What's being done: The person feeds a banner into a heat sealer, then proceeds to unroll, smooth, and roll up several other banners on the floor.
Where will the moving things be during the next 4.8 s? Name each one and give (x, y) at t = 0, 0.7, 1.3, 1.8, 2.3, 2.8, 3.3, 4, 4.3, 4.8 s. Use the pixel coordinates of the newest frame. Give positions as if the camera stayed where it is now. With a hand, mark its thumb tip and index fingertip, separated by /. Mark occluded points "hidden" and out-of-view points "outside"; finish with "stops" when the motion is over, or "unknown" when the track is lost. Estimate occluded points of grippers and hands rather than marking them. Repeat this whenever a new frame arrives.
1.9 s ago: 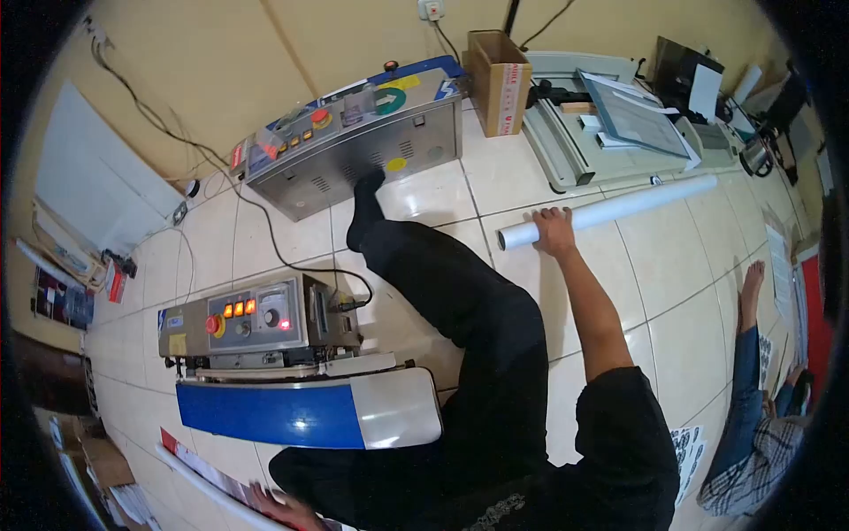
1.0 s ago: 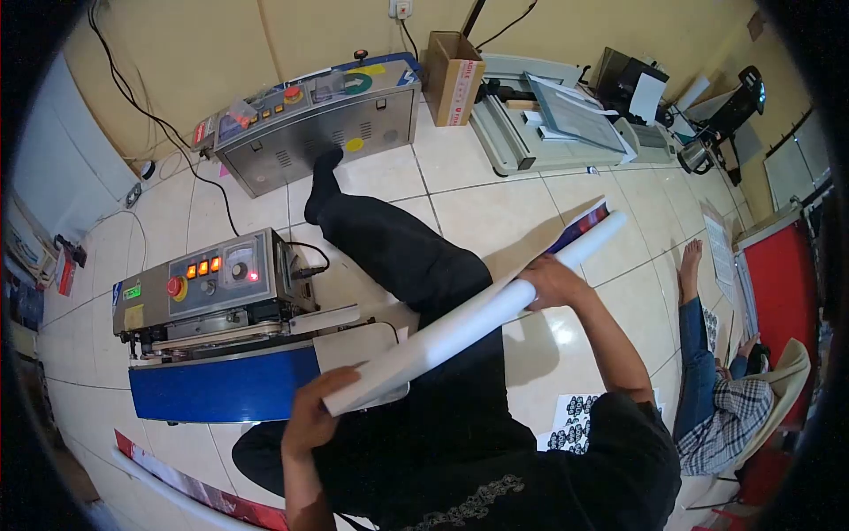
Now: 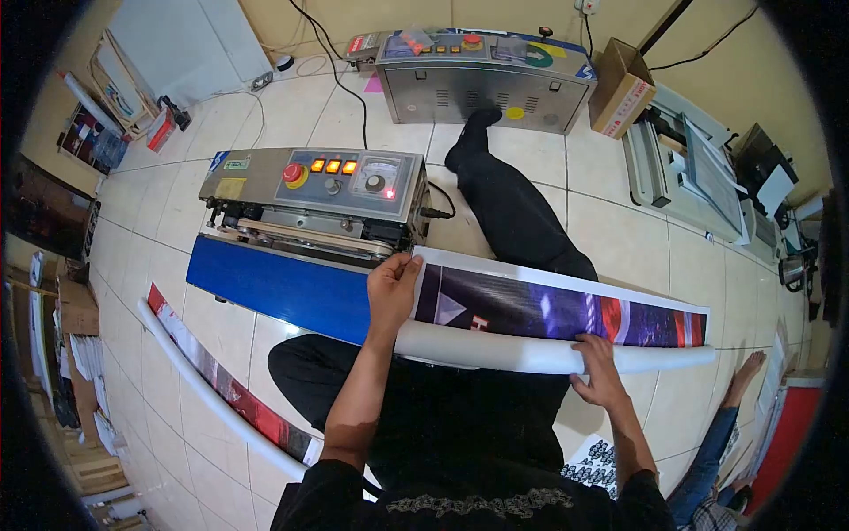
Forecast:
rolled purple and red printed banner: (564, 328) (567, 338) (571, 336) (564, 332) (562, 332) (566, 328) (560, 329) (529, 318) (515, 317) (494, 322)
left hand: (419, 259)/(422, 263) (425, 278)/(423, 262) (423, 271)/(421, 273) (422, 266)/(422, 271) (422, 266)/(422, 269) (432, 263)/(428, 262) (424, 280)/(416, 274) (388, 267)/(372, 273) (378, 265)/(358, 272) (394, 323)/(384, 310)
right hand: (575, 370)/(574, 346) (439, 287)/(439, 267) (443, 282)/(444, 277) (515, 290)/(515, 287) (544, 293)/(544, 293) (547, 291)/(549, 294) (546, 289)/(550, 293) (512, 275)/(518, 280) (500, 272)/(508, 277) (486, 270)/(495, 276)

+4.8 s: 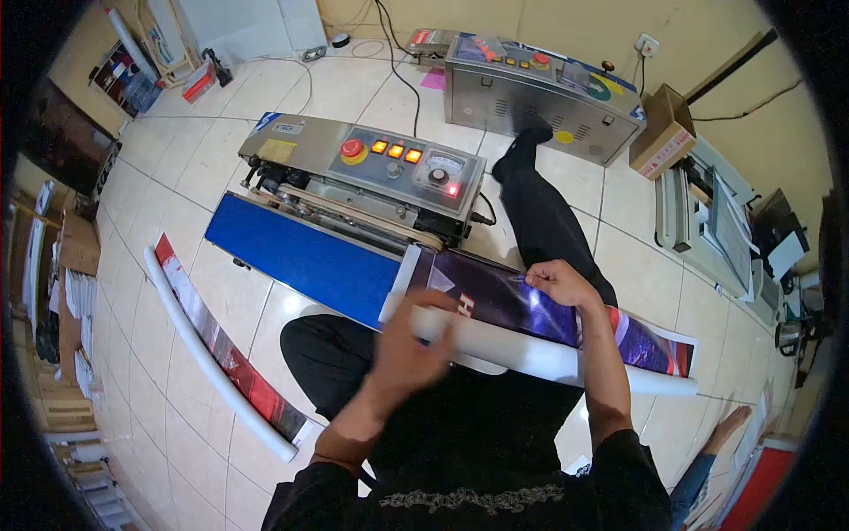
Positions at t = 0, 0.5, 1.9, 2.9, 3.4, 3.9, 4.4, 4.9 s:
rolled purple and red printed banner: (535, 331) (528, 328) (510, 323) (487, 313) (469, 308) (486, 315) (477, 313) (455, 304)
left hand: (450, 317)/(443, 303) (526, 352)/(512, 335) (396, 281)/(365, 250) (368, 263)/(339, 240) (357, 252)/(321, 234) (346, 247)/(311, 230) (331, 244)/(307, 226) (551, 368)/(561, 335)
right hand: (526, 281)/(532, 288) (514, 276)/(529, 284) (591, 310)/(591, 310) (600, 312)/(600, 309) (602, 308)/(602, 307) (600, 312)/(597, 309) (593, 307)/(592, 306) (584, 299)/(588, 305)

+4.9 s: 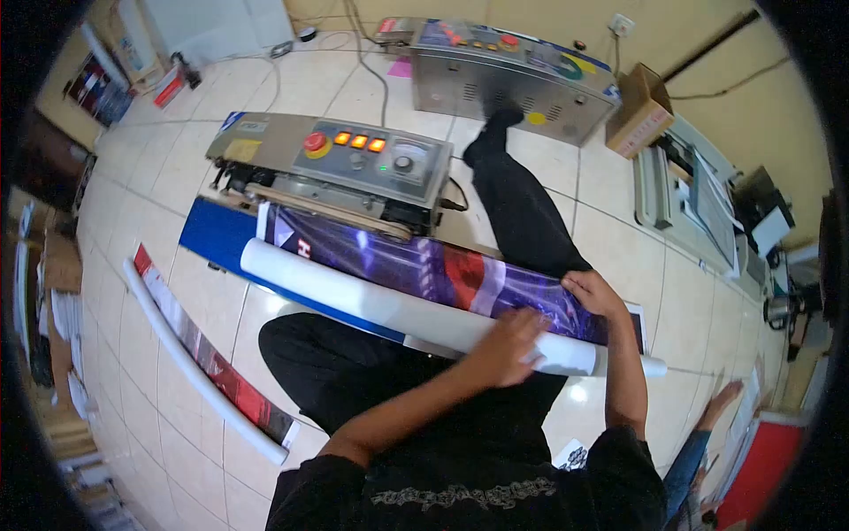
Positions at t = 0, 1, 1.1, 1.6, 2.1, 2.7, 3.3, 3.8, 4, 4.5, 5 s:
rolled purple and red printed banner: (431, 295) (424, 295) (423, 294) (417, 294) (418, 291) (409, 290) (401, 287) (392, 284) (389, 283) (383, 280) (370, 278)
left hand: (534, 355)/(541, 321) (526, 365)/(532, 327) (523, 364)/(529, 327) (512, 360)/(518, 324) (501, 350)/(504, 322) (485, 341)/(488, 316) (468, 330)/(468, 310) (447, 333)/(448, 308) (440, 331)/(441, 308) (432, 326)/(433, 303) (464, 350)/(466, 318)
right hand: (564, 282)/(568, 288) (569, 290)/(567, 290) (576, 291)/(573, 289) (585, 291)/(584, 298) (591, 298)/(586, 296) stops

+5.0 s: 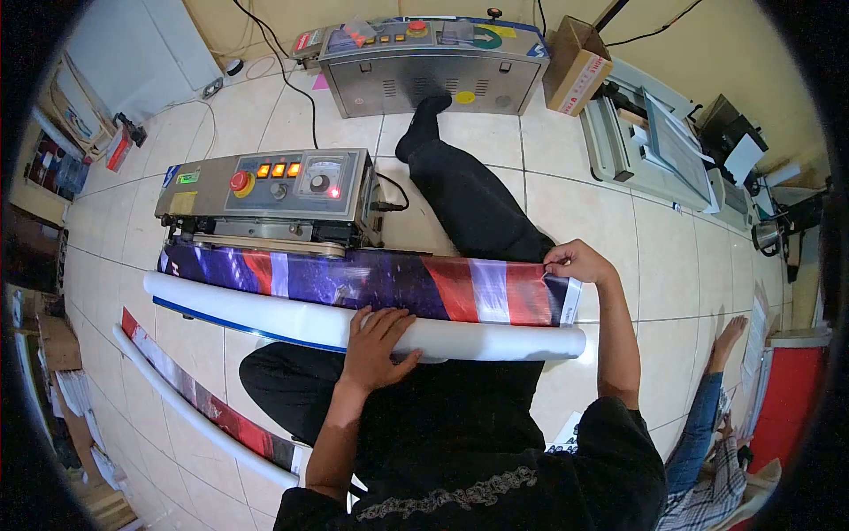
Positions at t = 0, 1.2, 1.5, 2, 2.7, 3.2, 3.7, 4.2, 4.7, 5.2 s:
rolled purple and red printed banner: (312, 299) (288, 296) (279, 297) (266, 298) (241, 293) (243, 296) (232, 298) (217, 292) (208, 291) (200, 292)
left hand: (418, 352)/(412, 319) (425, 356)/(414, 317) (496, 369)/(492, 324) (519, 369)/(515, 331) (498, 358)/(496, 351) (479, 366)/(469, 361) (465, 352)/(467, 325) (442, 359)/(435, 325) (422, 354)/(416, 320) (403, 355)/(396, 320)
right hand: (550, 271)/(545, 268) (535, 266)/(533, 267) (528, 263)/(530, 270) (512, 261)/(517, 266) (492, 257)/(502, 262) (472, 263)/(476, 264) (455, 261)/(460, 262) (438, 256)/(447, 260) (416, 257)/(427, 246) (397, 256)/(408, 242)

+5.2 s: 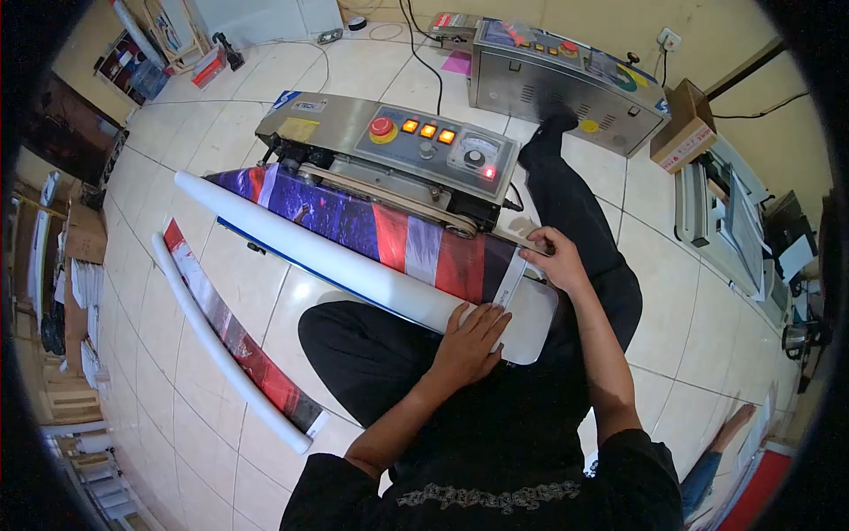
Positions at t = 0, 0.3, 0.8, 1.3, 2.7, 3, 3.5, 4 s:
rolled purple and red printed banner: (299, 226) (294, 226) (291, 228) (285, 227) (247, 221) (242, 215) (241, 207) (233, 206)
left hand: (499, 348)/(508, 313) (490, 345)/(490, 308) (472, 337)/(461, 298) (455, 330)/(447, 289) (415, 274)/(391, 268) (402, 269)/(379, 264) (388, 261)/(365, 257) (363, 254)/(350, 252)
right hand: (522, 254)/(533, 244) (513, 250)/(530, 247) (503, 245)/(517, 245) (508, 247)/(513, 246) (510, 244)/(515, 239) stops

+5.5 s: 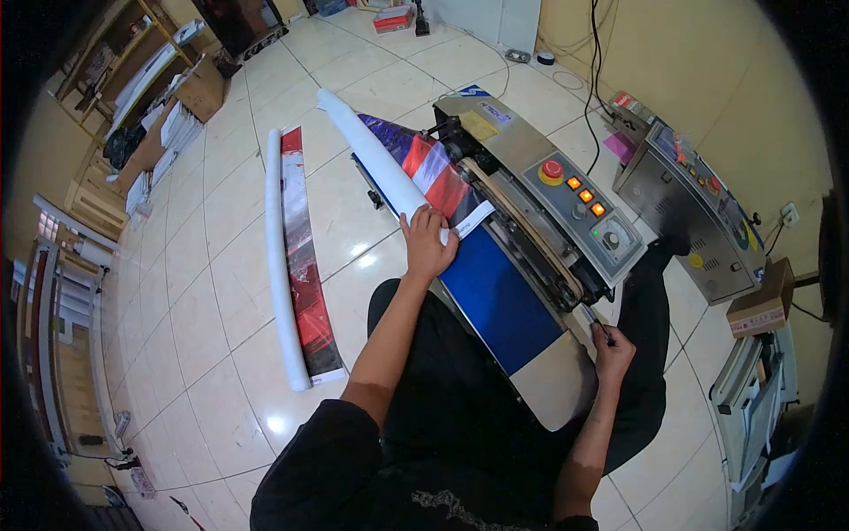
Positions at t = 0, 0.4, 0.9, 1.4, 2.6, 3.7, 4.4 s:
rolled purple and red printed banner: (378, 146) (374, 141) (370, 137) (367, 135) (360, 127) (335, 184) (335, 184)
left hand: (453, 232)/(444, 224) (445, 223)/(436, 215) (436, 212)/(427, 205) (433, 204)/(419, 196) (407, 175)/(365, 169) (246, 322)/(238, 311) (247, 344)/(239, 327)
right hand: (597, 327)/(601, 326) (598, 327)/(601, 327) (598, 327)/(601, 328) (597, 327)/(600, 329) (598, 329)/(601, 330) (537, 299)/(547, 281) (274, 336)/(290, 304)

